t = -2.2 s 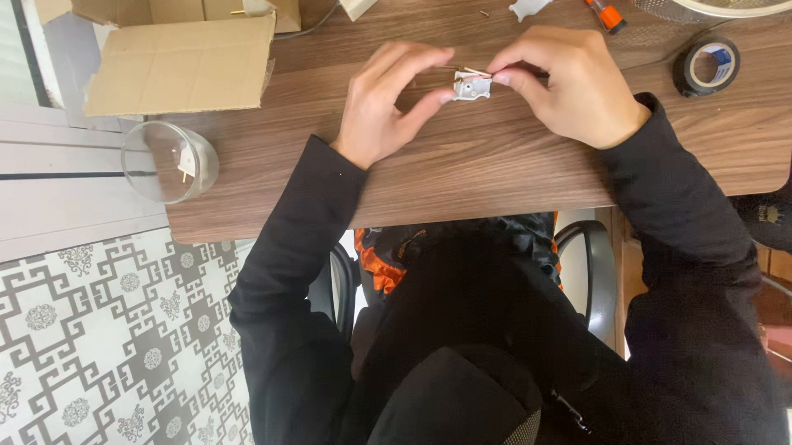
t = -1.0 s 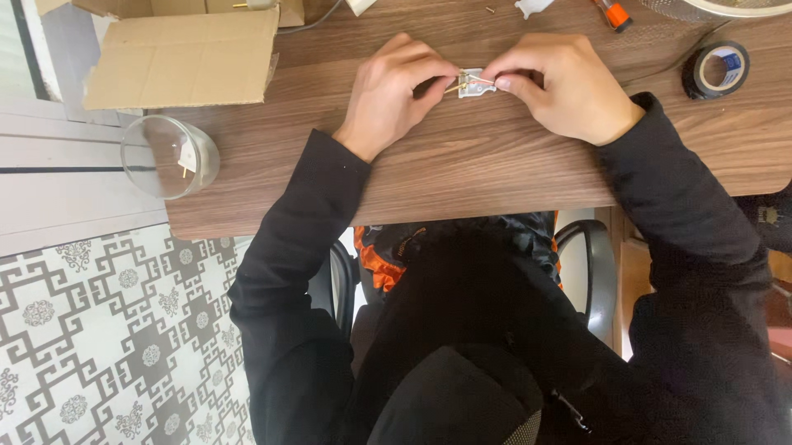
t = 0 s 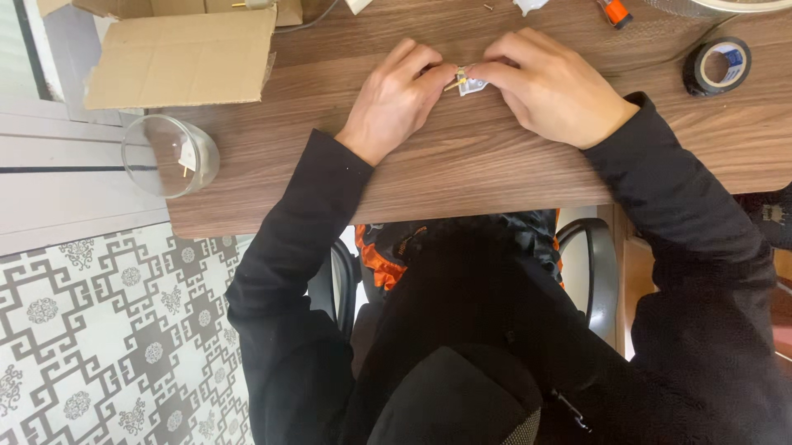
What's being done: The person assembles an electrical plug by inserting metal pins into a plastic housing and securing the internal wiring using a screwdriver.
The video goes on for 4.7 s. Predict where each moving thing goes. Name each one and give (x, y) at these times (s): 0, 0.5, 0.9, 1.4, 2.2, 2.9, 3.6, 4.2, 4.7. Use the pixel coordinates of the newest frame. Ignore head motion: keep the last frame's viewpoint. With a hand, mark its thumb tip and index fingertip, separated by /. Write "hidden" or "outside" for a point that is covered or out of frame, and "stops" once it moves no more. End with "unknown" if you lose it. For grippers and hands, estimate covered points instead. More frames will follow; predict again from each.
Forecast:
left hand: (438, 68)/(448, 74) (429, 65)/(444, 74) (437, 66)/(447, 68) (438, 64)/(443, 74) (458, 89)/(453, 82) (457, 84)/(455, 90) (446, 85)/(458, 89) (445, 96)/(459, 87) (450, 91)/(459, 88)
right hand: (499, 75)/(472, 71) (479, 98)/(472, 77) (477, 93)/(469, 72) stops

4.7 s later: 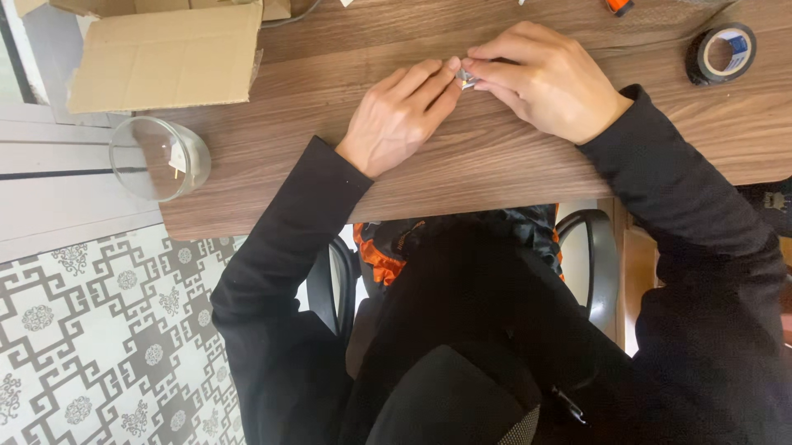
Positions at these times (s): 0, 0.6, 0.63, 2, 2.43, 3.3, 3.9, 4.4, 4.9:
cord with two brass pins: (456, 71) (467, 74) stops
left hand: (444, 86)/(454, 83) (460, 87)/(454, 88) (462, 87)/(455, 87) (451, 83)/(458, 96) (451, 82)/(457, 97) (449, 81)/(452, 99) stops
right hand: (473, 81)/(465, 67) (480, 61)/(485, 61) (480, 63)/(485, 62) (504, 83)/(493, 77) (500, 78)/(500, 78) (511, 66)/(502, 73) (514, 75)/(509, 72) stops

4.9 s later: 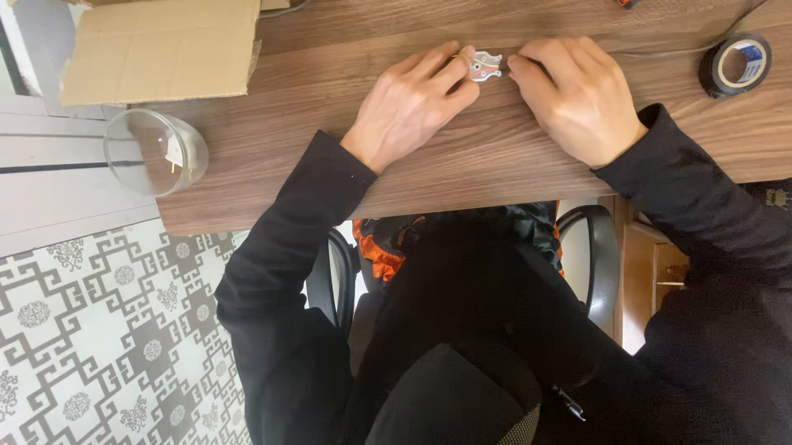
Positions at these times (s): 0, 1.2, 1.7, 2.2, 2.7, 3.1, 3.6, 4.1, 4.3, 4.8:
cord with two brass pins: (478, 67) (471, 63) (462, 67) (462, 68) (463, 70) (463, 63) (462, 61) (460, 60) (461, 58) (466, 63)
left hand: (453, 75)/(455, 91) (472, 84)/(465, 76) (457, 81)/(455, 75) (456, 78)/(454, 78) (456, 80)/(462, 66) (465, 85)/(459, 75) (451, 66)/(461, 74) (449, 69)/(462, 72) (453, 72)/(465, 72) (449, 71)/(469, 69)
right hand: (520, 62)/(520, 62) (471, 80)/(477, 78) (475, 73)/(477, 79) (474, 78)/(473, 66) (474, 79)/(469, 61) stops

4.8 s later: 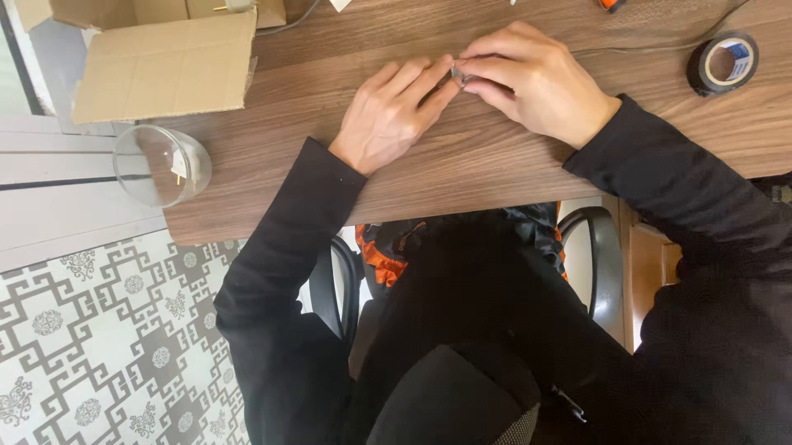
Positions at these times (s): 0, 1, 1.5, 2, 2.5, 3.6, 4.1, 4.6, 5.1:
white plug cover: hidden outside outside (541, 1) (505, 11) (465, 72) stops
right hand: (463, 84)/(458, 67) (495, 38)/(491, 47) (507, 8)/outside (525, 21)/(535, 17) (522, 25)/(511, 13) (475, 79)/(467, 78) (472, 75)/(472, 76) (476, 80)/(465, 78) (474, 78)/(465, 78)

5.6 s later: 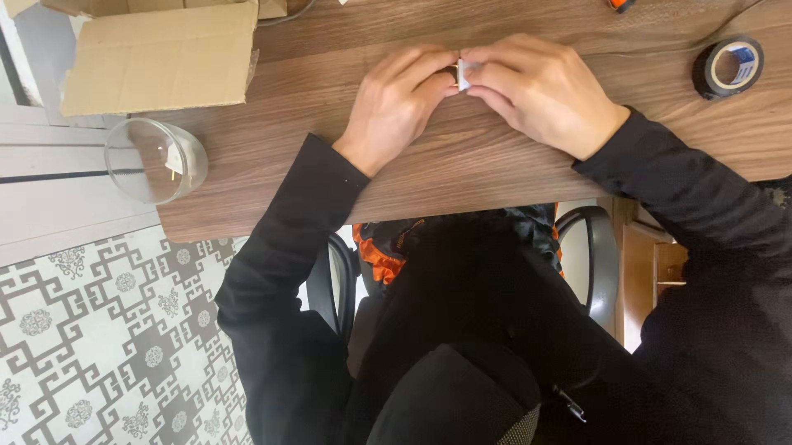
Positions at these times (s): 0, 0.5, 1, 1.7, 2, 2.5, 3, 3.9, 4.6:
white plug cover: (465, 74) (464, 72) (464, 70) (462, 74) (463, 78) (461, 79) (464, 73) (463, 71) (483, 76)
left hand: (461, 80)/(453, 79) (463, 96)/(454, 85) (440, 63)/(438, 61) (443, 65)/(435, 71) (444, 70)/(437, 67) (437, 74)/(439, 86) (447, 81)/(442, 77) (465, 84)/(452, 58) (487, 94)/(472, 63)
right hand: (468, 88)/(473, 80) (465, 82)/(473, 76) (466, 81)/(473, 74) (467, 78)/(482, 83) (463, 83)/(464, 68) (462, 83)/(460, 72) (467, 83)/(464, 74) (471, 86)/(466, 67) (486, 86)/(488, 64)

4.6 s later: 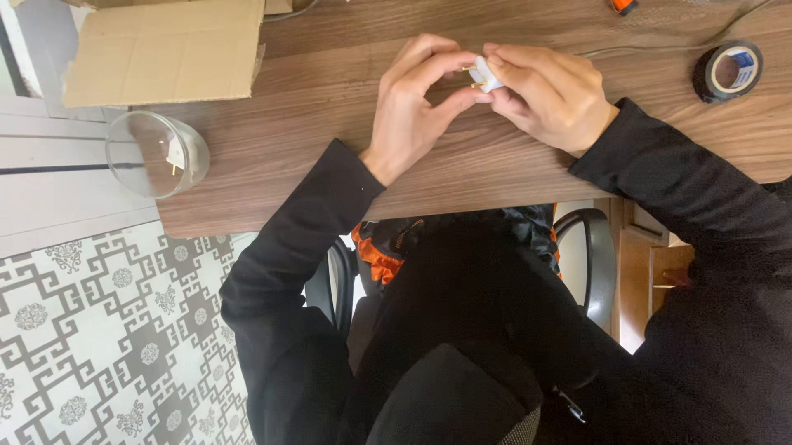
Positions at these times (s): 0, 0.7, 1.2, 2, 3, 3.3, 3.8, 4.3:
white plug housing base: hidden (480, 66) (485, 80) (496, 78) (473, 54) (476, 60) (472, 57) (476, 52)
white plug cover: (488, 74) (480, 55) (484, 70) (496, 68) (487, 52) (491, 58) (485, 55) (489, 48)
cord with two brass pins: (471, 77) (459, 67) (468, 82) (479, 77) (465, 51) (467, 60) (465, 55) (467, 51)
left hand: (492, 92)/(478, 61) (460, 69)/(475, 18) (475, 80)/(486, 58) (480, 82)/(485, 74) (485, 84)/(473, 40) (490, 87)/(477, 42) (487, 86)/(474, 37) (467, 46)/(476, 30)
right hand: (491, 85)/(494, 62) (478, 66)/(483, 41) (488, 81)/(487, 58) (488, 80)/(492, 57) (483, 65)/(485, 33) (485, 66)/(485, 39) (482, 64)/(482, 38) (479, 60)/(485, 25)

